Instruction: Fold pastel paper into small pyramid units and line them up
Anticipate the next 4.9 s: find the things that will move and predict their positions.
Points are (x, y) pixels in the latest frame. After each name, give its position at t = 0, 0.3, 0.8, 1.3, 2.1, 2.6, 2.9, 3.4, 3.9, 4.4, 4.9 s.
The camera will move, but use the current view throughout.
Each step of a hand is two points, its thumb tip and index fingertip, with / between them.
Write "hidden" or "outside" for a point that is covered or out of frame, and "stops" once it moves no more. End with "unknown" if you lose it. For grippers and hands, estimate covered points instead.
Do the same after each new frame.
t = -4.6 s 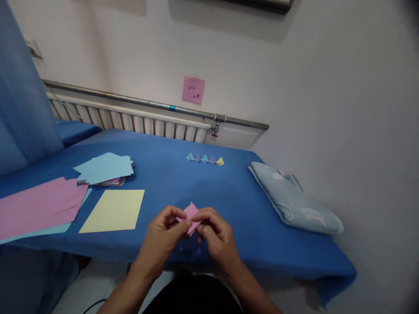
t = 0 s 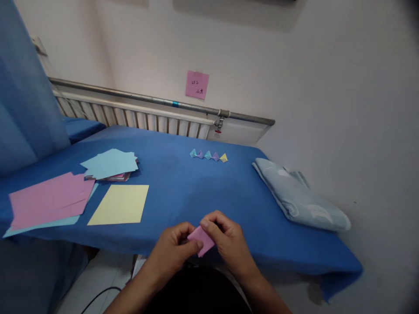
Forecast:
pink folded origami paper: (202, 240) (193, 225) (191, 228) (191, 225) (185, 231) (189, 232) (189, 229) (190, 234) (197, 234) (205, 246) (196, 235)
left hand: (204, 241)/(199, 243) (197, 228)/(193, 228) (193, 222)/(194, 229) (191, 222)/(191, 227) (184, 213)/(176, 228) (188, 220)/(182, 234) (184, 220)/(179, 232) (181, 228)/(180, 233) (187, 232)/(192, 238) (196, 247)/(203, 252) (186, 231)/(188, 239)
right hand: (203, 220)/(202, 228) (204, 219)/(200, 230) (200, 222)/(200, 235) (193, 229)/(199, 238) (192, 238)/(197, 249) (195, 235)/(202, 248) (191, 238)/(192, 242) (197, 245)/(195, 239) (207, 238)/(200, 237) (215, 248)/(210, 249) (204, 238)/(202, 238)

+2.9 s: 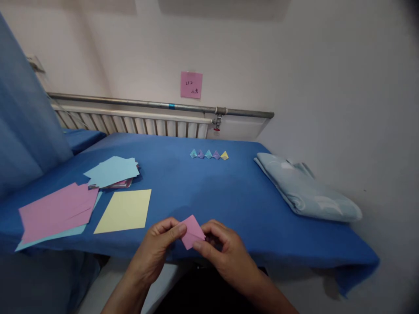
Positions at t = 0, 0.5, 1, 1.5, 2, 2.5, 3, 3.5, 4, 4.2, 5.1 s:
pink folded origami paper: (192, 232) (192, 237) (200, 237) (208, 248) (199, 237) (199, 240) (196, 239) (202, 244) (202, 248) (200, 250) (197, 248)
left hand: (186, 223)/(183, 235) (183, 231)/(184, 237) (190, 235)/(195, 241) (199, 250)/(207, 254) (189, 234)/(192, 242) (198, 241)/(196, 244) (195, 241)/(196, 243) (188, 248)/(196, 249) (184, 256)/(195, 259) (184, 258)/(197, 260) (193, 235)/(193, 254)
right hand: (194, 240)/(196, 245) (200, 248)/(197, 243) (210, 240)/(202, 240) (218, 250)/(213, 251) (207, 240)/(205, 241) (203, 240)/(204, 244) (202, 238)/(203, 248) (211, 248)/(200, 242) (217, 243)/(207, 245) (206, 243)/(208, 241) (200, 239)/(206, 234)

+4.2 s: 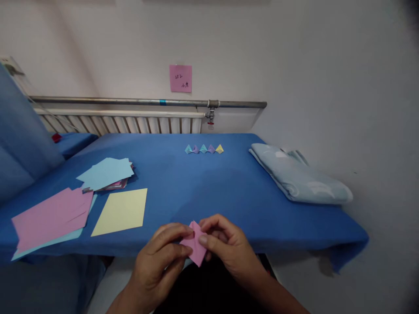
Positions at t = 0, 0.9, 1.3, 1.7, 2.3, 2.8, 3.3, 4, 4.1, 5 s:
pink folded origami paper: (196, 243) (192, 241) (193, 244) (195, 253) (189, 235) (194, 211) (197, 215) stops
left hand: (181, 252)/(193, 253) (188, 230)/(189, 248) (189, 231)/(189, 249) (191, 231)/(186, 248) (191, 214)/(185, 227) (196, 196)/(189, 208) (199, 203)/(193, 209) (190, 223)/(196, 219) stops
right hand: (201, 236)/(203, 234) (196, 233)/(201, 227) (196, 230)/(196, 241) (193, 232)/(197, 245) (192, 229)/(195, 233) (204, 211)/(200, 205) (203, 219)/(198, 218) (207, 223)/(198, 218) (206, 222)/(199, 219) (205, 219)/(200, 221)

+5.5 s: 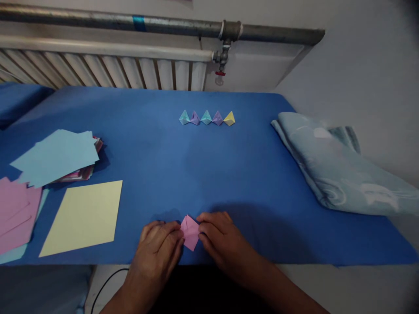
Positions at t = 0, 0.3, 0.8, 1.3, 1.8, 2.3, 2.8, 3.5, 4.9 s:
left hand: (178, 238)/(185, 233) (177, 235)/(180, 232) (179, 231)/(177, 231) (180, 227)/(177, 231) (172, 232)/(174, 232) (178, 229)/(176, 234) (178, 231)/(177, 236) (176, 233)/(180, 230) (182, 221)/(193, 214)
right hand: (204, 231)/(197, 235) (204, 227)/(198, 232) (203, 225)/(197, 228) (200, 224)/(198, 228) (202, 222)/(201, 230) (202, 223)/(200, 230) (201, 223)/(199, 230) (205, 221)/(203, 228) (204, 222)/(203, 228)

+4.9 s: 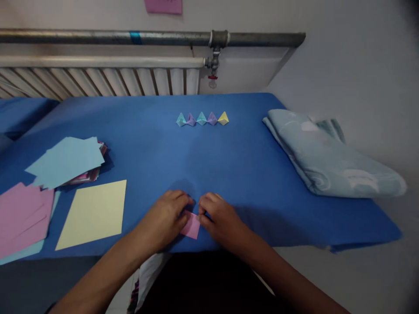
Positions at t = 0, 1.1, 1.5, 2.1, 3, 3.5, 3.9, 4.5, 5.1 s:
pink folded origami paper: (191, 225) (190, 210) (191, 208) (192, 221) (192, 217) stops
left hand: (182, 211)/(191, 205) (187, 206)/(184, 197) (181, 210)/(188, 210) (181, 231)/(191, 223) (183, 224)/(190, 222) (185, 219)/(185, 223) (186, 217)/(184, 223) (185, 216)/(182, 223) (184, 216)/(181, 222)
right hand: (202, 211)/(201, 217) (193, 216)/(190, 217) (202, 209)/(195, 211) (204, 225)/(198, 226) (202, 220)/(200, 223) (202, 214)/(201, 221) stops

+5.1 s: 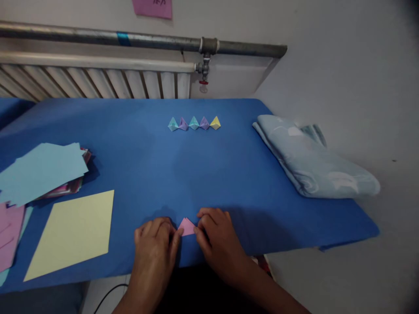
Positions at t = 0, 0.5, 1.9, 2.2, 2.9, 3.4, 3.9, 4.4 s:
pink folded origami paper: (187, 228) (187, 227) (187, 231) (186, 227) (187, 231) (189, 232) (188, 271) (186, 278)
left hand: (179, 228)/(175, 234) (180, 227)/(174, 233) (194, 257)/(194, 236) (198, 254)/(194, 234) (180, 246)/(182, 230) (182, 236)/(180, 238) (187, 281)/(187, 269) (185, 281)/(181, 290)
right hand: (199, 225)/(197, 231) (199, 226)/(197, 232) (200, 227)/(201, 232) (199, 226)/(201, 229) (201, 229)/(198, 229) (200, 239)/(193, 229) (192, 274)/(197, 278) (196, 273)/(200, 282)

